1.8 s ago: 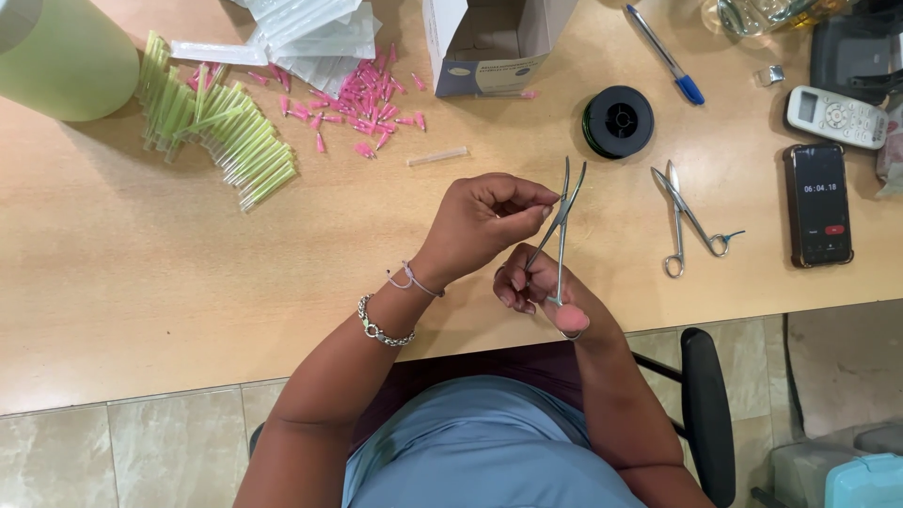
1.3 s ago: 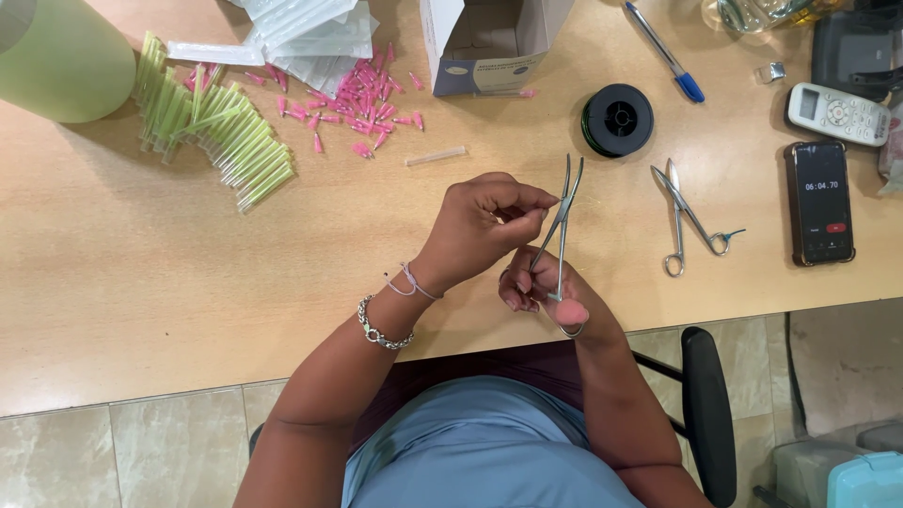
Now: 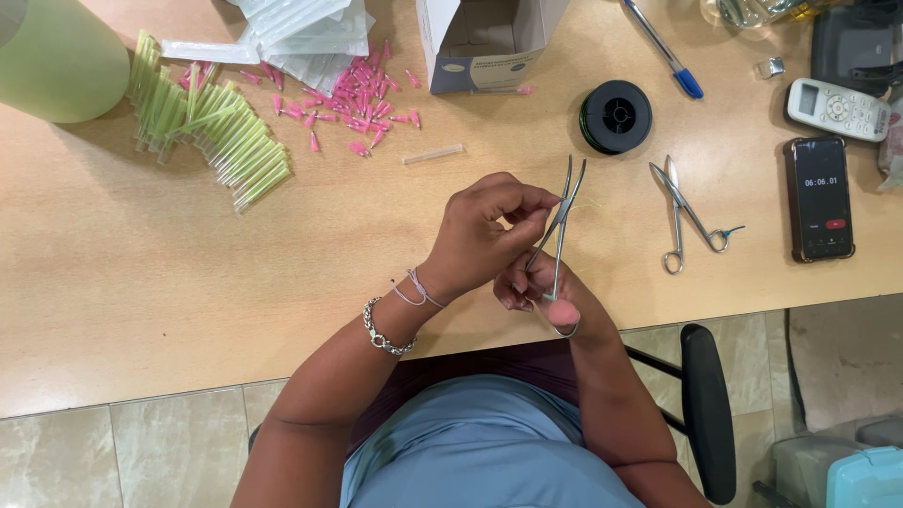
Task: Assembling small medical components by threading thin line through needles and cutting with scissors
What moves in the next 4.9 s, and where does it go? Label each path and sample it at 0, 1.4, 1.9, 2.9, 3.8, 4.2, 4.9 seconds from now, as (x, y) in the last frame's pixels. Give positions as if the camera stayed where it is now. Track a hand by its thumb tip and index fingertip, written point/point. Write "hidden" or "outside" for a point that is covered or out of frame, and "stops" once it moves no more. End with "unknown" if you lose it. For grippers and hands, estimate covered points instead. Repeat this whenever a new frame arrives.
long curved steel forceps: (555, 236) (556, 236) (560, 233) (653, 154) (653, 151) (655, 149) (647, 147)
small needle with thin yellow line: (556, 202) (559, 199) (551, 192) (534, 194) (532, 199) stops
left hand: (541, 210)/(551, 201) (540, 207)/(552, 203) (537, 201)/(546, 187) (528, 200)/(527, 193) (530, 205)/(529, 197) (531, 209)/(529, 202) (533, 214)/(532, 207)
right hand: (583, 325)/(518, 288) (573, 322)/(531, 293) (570, 312)/(515, 263) (547, 169)/(593, 169) (547, 169)/(591, 164) stops

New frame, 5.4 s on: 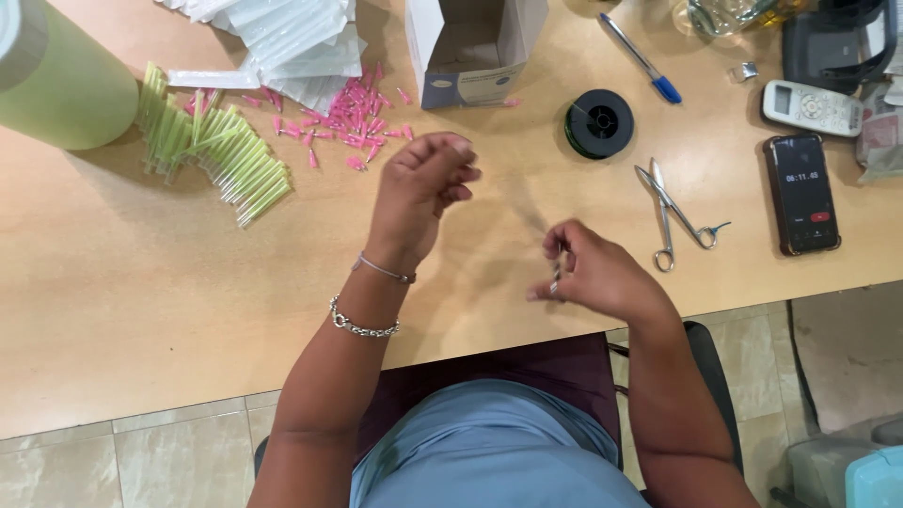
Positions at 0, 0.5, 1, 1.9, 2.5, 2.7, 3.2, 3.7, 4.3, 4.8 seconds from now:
long curved steel forceps: (545, 237) (512, 245) stops
steel scissors: (670, 210) (670, 210) (653, 214) (533, 272) (531, 257) (556, 248) (659, 221) (648, 214) (643, 213) (639, 213)
small needle with thin yellow line: (470, 154) (499, 176) (507, 178) (528, 190) (529, 191) (525, 189) (528, 193) (525, 205) (512, 197) (493, 176)
left hand: (468, 150)/(466, 145) (497, 162)/(492, 166) (504, 168)/(497, 172) (516, 177)/(513, 180) (518, 179)/(514, 180) (516, 176)/(512, 179) (529, 193)/(522, 192) (528, 199)/(523, 196) (516, 187)/(512, 184) (497, 171)/(493, 170)
right hand: (535, 295)/(550, 246) (641, 247)/(654, 210) (655, 256)/(676, 228) (487, 327)/(520, 295) (489, 298)/(511, 296) (523, 292)/(545, 283) (644, 273)/(682, 232) (644, 263)/(680, 239) (539, 161)/(533, 159) (502, 143)/(499, 142)

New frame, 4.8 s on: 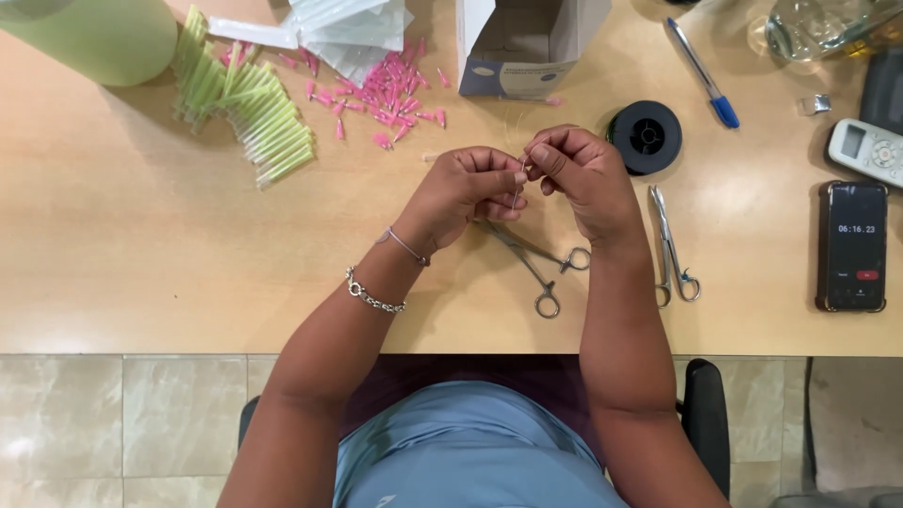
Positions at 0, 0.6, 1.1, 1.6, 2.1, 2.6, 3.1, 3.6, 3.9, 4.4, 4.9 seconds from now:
long curved steel forceps: (525, 251) (525, 251) (525, 251) (525, 251) (525, 251) (525, 251) (525, 251) (525, 251) (525, 251) (533, 257) (557, 261)
left hand: (524, 177)/(520, 175) (525, 181)/(522, 178) (524, 183)/(521, 181) (526, 184)/(522, 182) (526, 185)/(521, 182) (526, 185)/(521, 182) (528, 184)/(523, 182) (531, 196)/(530, 192) (529, 198)/(528, 191) (527, 189)/(528, 186) (532, 189)/(533, 183)
right hand: (535, 148)/(533, 146) (537, 145)/(535, 150) (537, 144)/(536, 151) (539, 143)/(537, 146) (540, 143)/(538, 147) (541, 142)/(538, 144) (529, 164)/(528, 157) (537, 165)/(536, 163) (542, 165)/(535, 154) (551, 307)/(564, 258) (568, 308)/(589, 279)

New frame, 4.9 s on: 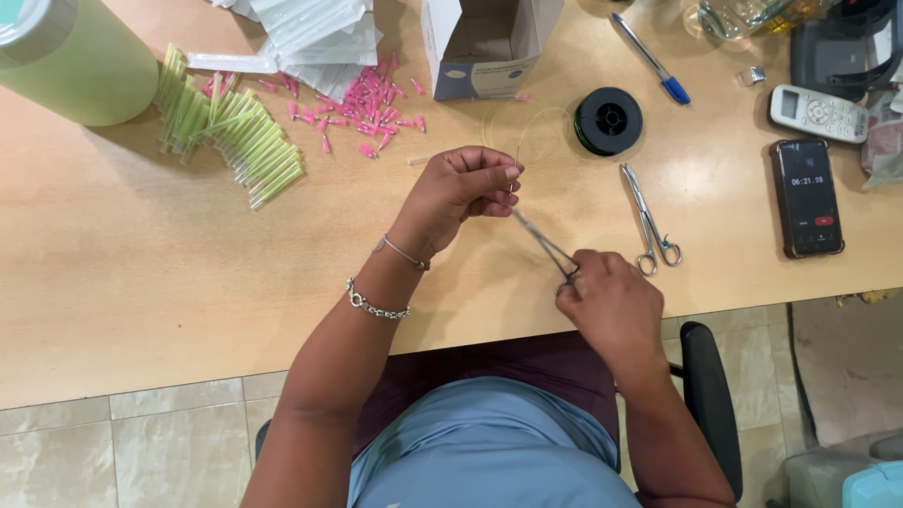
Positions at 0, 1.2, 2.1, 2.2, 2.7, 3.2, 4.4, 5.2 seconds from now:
long curved steel forceps: (547, 246) (557, 221) (557, 217) (556, 221) (553, 219) (549, 218) (560, 219) (549, 236)
small needle with thin yellow line: (514, 175) (555, 189) (553, 184) (549, 185) (546, 183) (546, 190) (542, 180) (540, 189)
left hand: (517, 174)/(517, 170) (539, 205)/(549, 190) (537, 201)/(545, 188) (536, 196)/(544, 184) (538, 193)/(543, 183) (535, 199)/(547, 188) (528, 189)/(536, 177) (520, 202)/(532, 190)
right hand: (564, 288)/(579, 258) (607, 297)/(526, 277) (581, 269)/(537, 287) (587, 280)/(523, 283) (600, 279)/(516, 279) (601, 273)/(526, 284) (600, 270)/(533, 287) (530, 298)/(548, 293)

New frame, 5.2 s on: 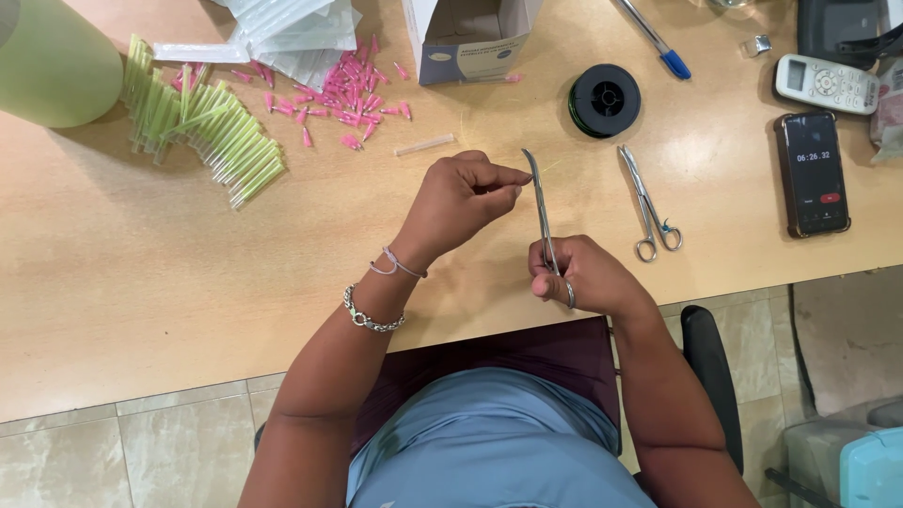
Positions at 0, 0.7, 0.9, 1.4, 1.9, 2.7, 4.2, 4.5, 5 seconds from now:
long curved steel forceps: (545, 226) (543, 227) (542, 227) (542, 229) (545, 228) (564, 249) (522, 225) stops
small needle with thin yellow line: (533, 176) (528, 177) (528, 179) (528, 182) (529, 180) (488, 130) (483, 143) (463, 136) (507, 141)
left hand: (513, 192)/(525, 178) (511, 195)/(525, 179) (511, 198)/(525, 181) (511, 199)/(526, 184) (513, 198)/(528, 184) (480, 144)/(487, 132) (485, 154)/(486, 133) (454, 119)/(453, 83) (493, 171)/(503, 138)
right hand: (526, 290)/(545, 283) (517, 283)/(544, 288) (520, 289)/(547, 289) (522, 290)/(548, 288) (526, 293)/(549, 289) (553, 322)/(564, 262) (494, 110)/(492, 109) (465, 137)/(467, 134) (518, 108)/(512, 108)

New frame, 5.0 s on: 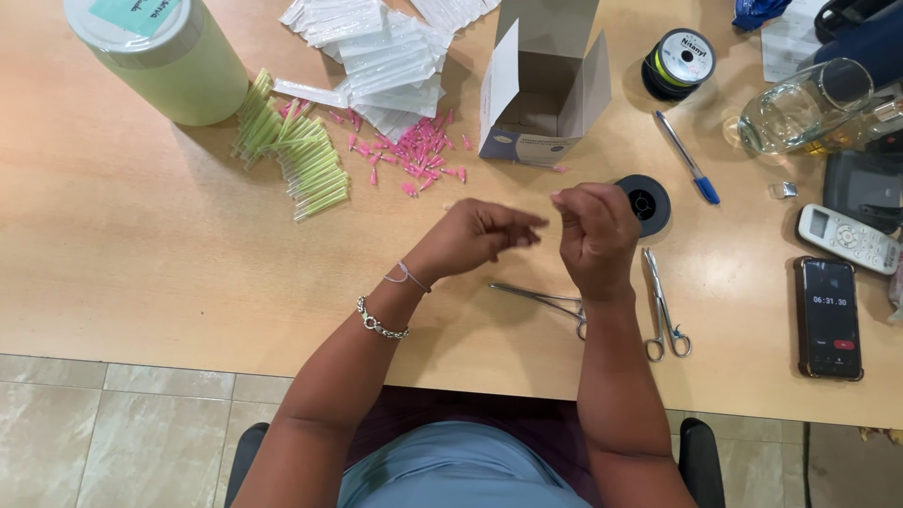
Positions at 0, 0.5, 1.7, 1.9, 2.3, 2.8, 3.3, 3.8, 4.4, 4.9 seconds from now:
small needle with thin yellow line: (545, 220) (509, 192) (529, 229) (502, 178) (539, 212) (530, 208) (514, 190) (511, 185) (524, 215) (518, 220)
left hand: (526, 243)/(542, 217) (506, 198)/(510, 161) (519, 247)/(538, 219) (504, 199)/(510, 164) (520, 232)/(537, 213) (530, 226)/(537, 205) (517, 200)/(522, 192) (512, 192)/(512, 184) (519, 227)/(522, 214) (511, 236)/(520, 223)
right hand: (560, 195)/(555, 194) (519, 213)/(516, 217) (545, 198)/(540, 196) (514, 215)/(517, 223) (552, 196)/(547, 197) (551, 195)/(552, 194) (541, 198)/(539, 200) (520, 214)/(518, 198) (526, 217)/(540, 187) (525, 214)/(521, 210)

